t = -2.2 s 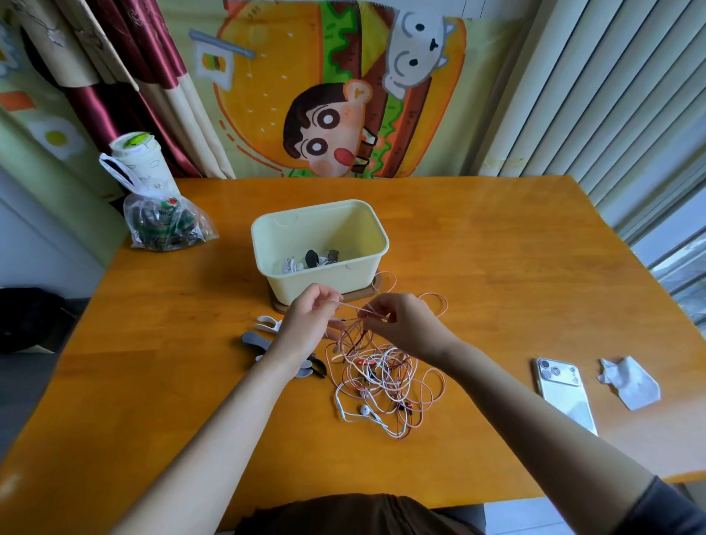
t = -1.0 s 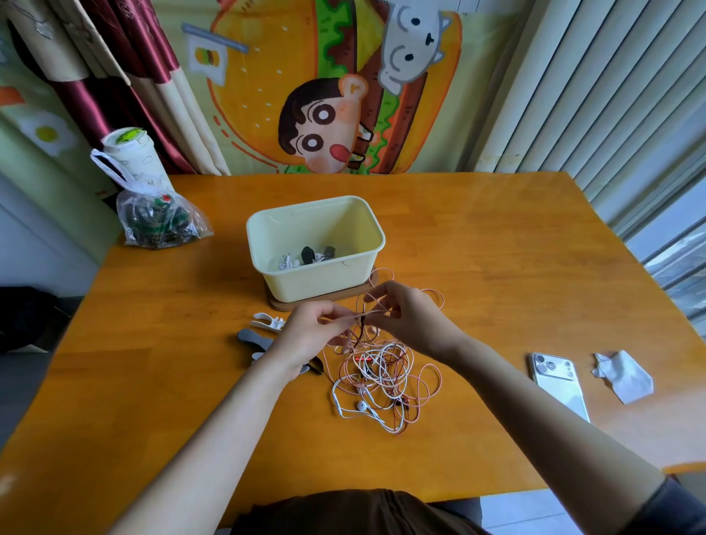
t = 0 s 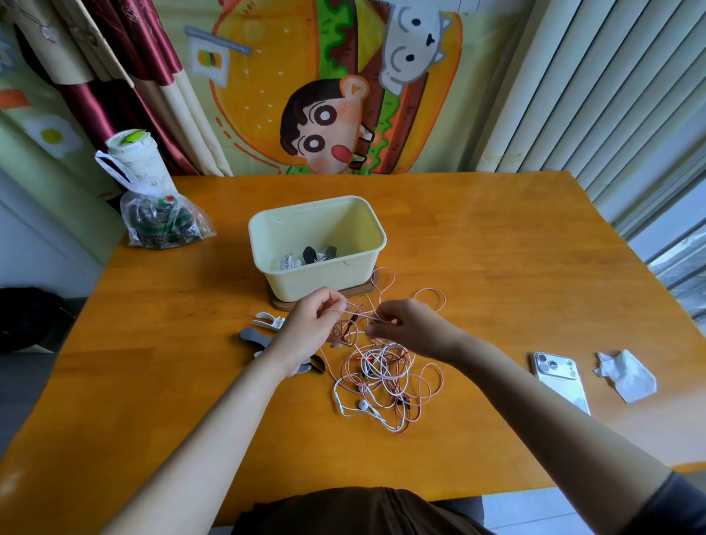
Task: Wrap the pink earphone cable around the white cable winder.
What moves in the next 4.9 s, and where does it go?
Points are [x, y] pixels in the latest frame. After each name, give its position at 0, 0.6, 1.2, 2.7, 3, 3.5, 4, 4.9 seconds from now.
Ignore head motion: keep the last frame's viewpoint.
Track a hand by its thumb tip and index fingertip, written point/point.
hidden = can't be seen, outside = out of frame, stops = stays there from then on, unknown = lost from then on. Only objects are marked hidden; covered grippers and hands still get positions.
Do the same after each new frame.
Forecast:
pink earphone cable: [359, 318] [359, 314] [362, 317] [378, 310] [373, 312] [355, 330] [358, 323] [374, 343]
left hand: [342, 301]/[351, 306] [336, 304]/[341, 305] [353, 302]/[358, 306] [355, 337]/[361, 323] [346, 333]/[336, 312] [366, 342]/[356, 312] [353, 330]/[356, 318] [358, 353]/[359, 346]
right hand: [362, 326]/[373, 335] [383, 280]/[377, 301] [375, 294]/[367, 309] [430, 268]/[415, 284] [431, 267]/[415, 277] [354, 340]/[355, 324] [370, 326]/[368, 330] [387, 342]/[388, 343]

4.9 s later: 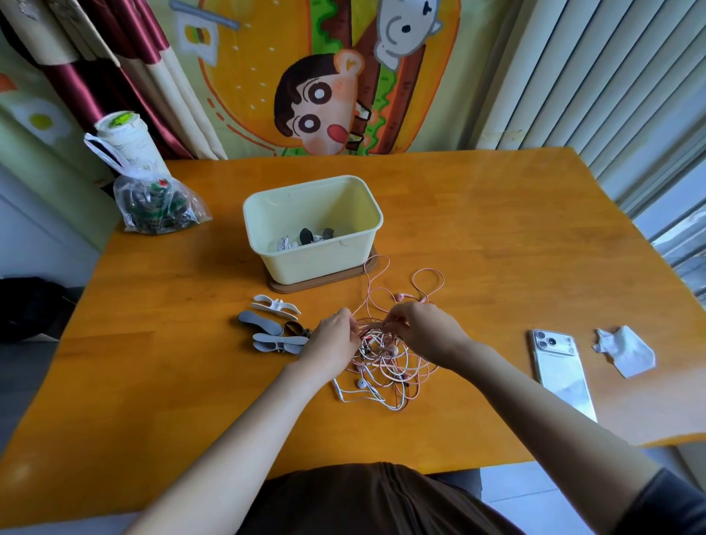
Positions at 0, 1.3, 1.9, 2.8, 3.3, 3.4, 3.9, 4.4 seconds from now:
pink earphone cable: [371, 322] [382, 319] [387, 322] [387, 292] [379, 307] [377, 299] [370, 284] [378, 298]
left hand: [355, 332]/[356, 326] [361, 330]/[358, 328] [392, 309]/[390, 273] [396, 286]/[384, 266] [380, 290]/[383, 295] [367, 280]/[382, 289] [344, 265]/[360, 276] [374, 281]/[383, 287]
right hand: [384, 321]/[384, 322] [409, 288]/[408, 295] [404, 292]/[392, 286] [421, 272]/[411, 238] [391, 279]/[382, 289] [395, 278]/[386, 286] [400, 255]/[394, 266] [398, 265]/[394, 278]

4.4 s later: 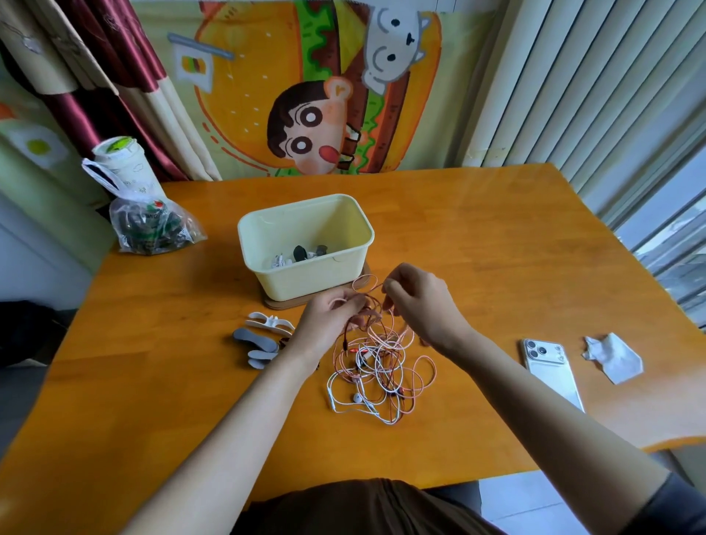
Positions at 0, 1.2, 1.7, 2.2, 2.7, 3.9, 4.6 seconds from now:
pink earphone cable: [371, 311] [372, 304] [360, 306] [365, 314] [365, 315] [354, 307] [360, 309]
left hand: [366, 294]/[376, 300] [348, 304]/[335, 306] [343, 281]/[351, 272] [353, 308]/[356, 304] [355, 305]/[338, 305] [313, 285]/[311, 287] [330, 304]/[331, 313]
right hand: [389, 278]/[385, 291] [411, 269]/[405, 265] [384, 310]/[379, 295] [379, 297]/[381, 289] [368, 297]/[373, 302] [371, 294]/[372, 309] [383, 289]/[380, 306]

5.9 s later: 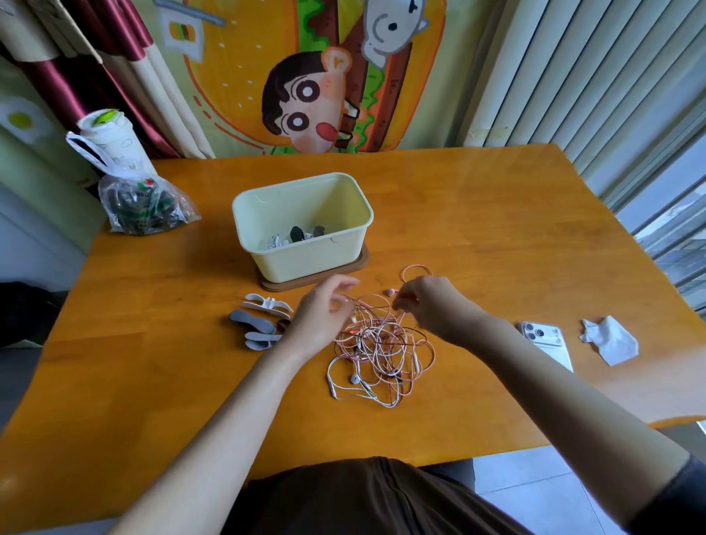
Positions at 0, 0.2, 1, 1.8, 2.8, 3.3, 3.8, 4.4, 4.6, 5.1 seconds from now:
pink earphone cable: [373, 312] [391, 305] [368, 307] [363, 303] [362, 303] [367, 299] stops
left hand: [350, 302]/[360, 280] [387, 286]/[397, 283] [358, 293]/[359, 289] [337, 293]/[340, 302] [353, 281]/[364, 293] [358, 279]/[371, 293] [361, 291]/[362, 293] [364, 287]/[364, 296] [369, 296]/[367, 294] [363, 292]/[369, 288]
right hand: [398, 297]/[393, 303] [404, 260]/[399, 273] [419, 303]/[410, 273] [381, 284]/[378, 285] [366, 292]/[365, 291] [371, 289]/[374, 300] [374, 283]/[370, 277] [374, 277]/[376, 276] [380, 277]/[382, 283] [372, 295]/[376, 303]

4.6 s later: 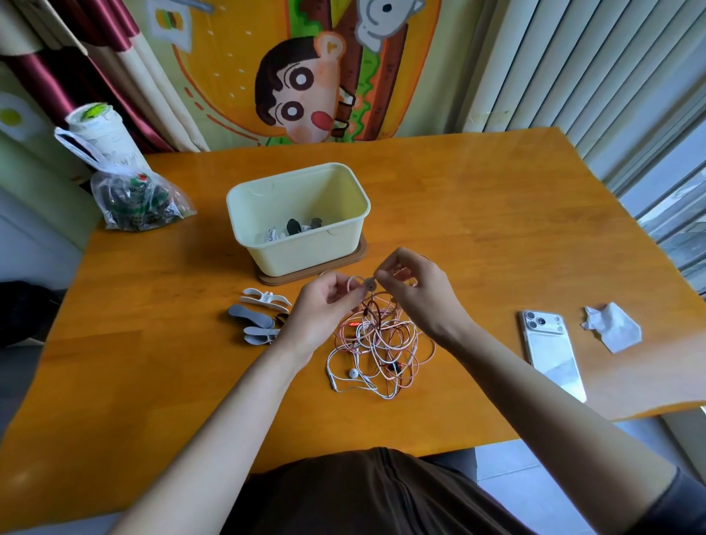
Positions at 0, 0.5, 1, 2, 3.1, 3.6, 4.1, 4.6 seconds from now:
pink earphone cable: [368, 293] [366, 291] [362, 293] [380, 278] [391, 222] [387, 247] [371, 250] [396, 240]
left hand: [366, 288]/[364, 287] [359, 285]/[366, 280] [347, 272]/[361, 270] [283, 318]/[285, 306] [374, 219]/[386, 231] [362, 252]/[366, 252] [374, 235]/[366, 237] [345, 286]/[352, 292]
right hand: [376, 270]/[379, 276] [369, 288]/[373, 296] [386, 245]/[386, 251] [414, 191]/[411, 197] [430, 183]/[430, 192] [377, 232]/[374, 243] [369, 218]/[368, 228] [481, 139]/[470, 149]

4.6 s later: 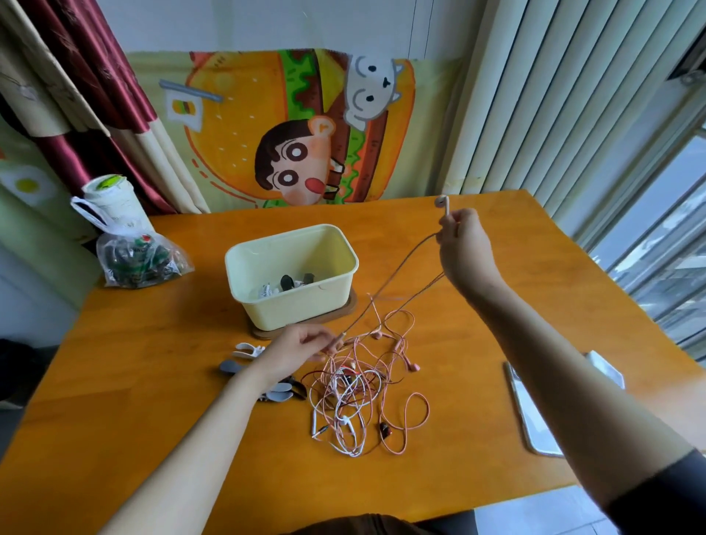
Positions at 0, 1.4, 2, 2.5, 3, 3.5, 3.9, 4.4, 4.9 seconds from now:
pink earphone cable: [381, 296] [373, 259] [342, 318] [369, 277] [369, 290] [375, 293] [373, 305] [369, 263] [394, 269]
tangled bunch of earphones: [352, 394] [334, 400] [329, 394] [328, 403] [341, 397] stops
left hand: [334, 339]/[341, 345] [322, 316]/[327, 337] [348, 295]/[355, 312] [301, 345]/[307, 364] [389, 279]/[387, 255] [262, 268]/[278, 278] [366, 282]/[383, 298] [278, 269]/[296, 274] [394, 242]/[408, 240]
right hand: [448, 210]/[441, 217] [446, 195]/[425, 215] [352, 283]/[347, 298] [418, 187]/[408, 210] [382, 236]/[376, 253] [425, 305]/[428, 319] [369, 283]/[385, 295] [458, 257]/[463, 273] [384, 237]/[393, 251]

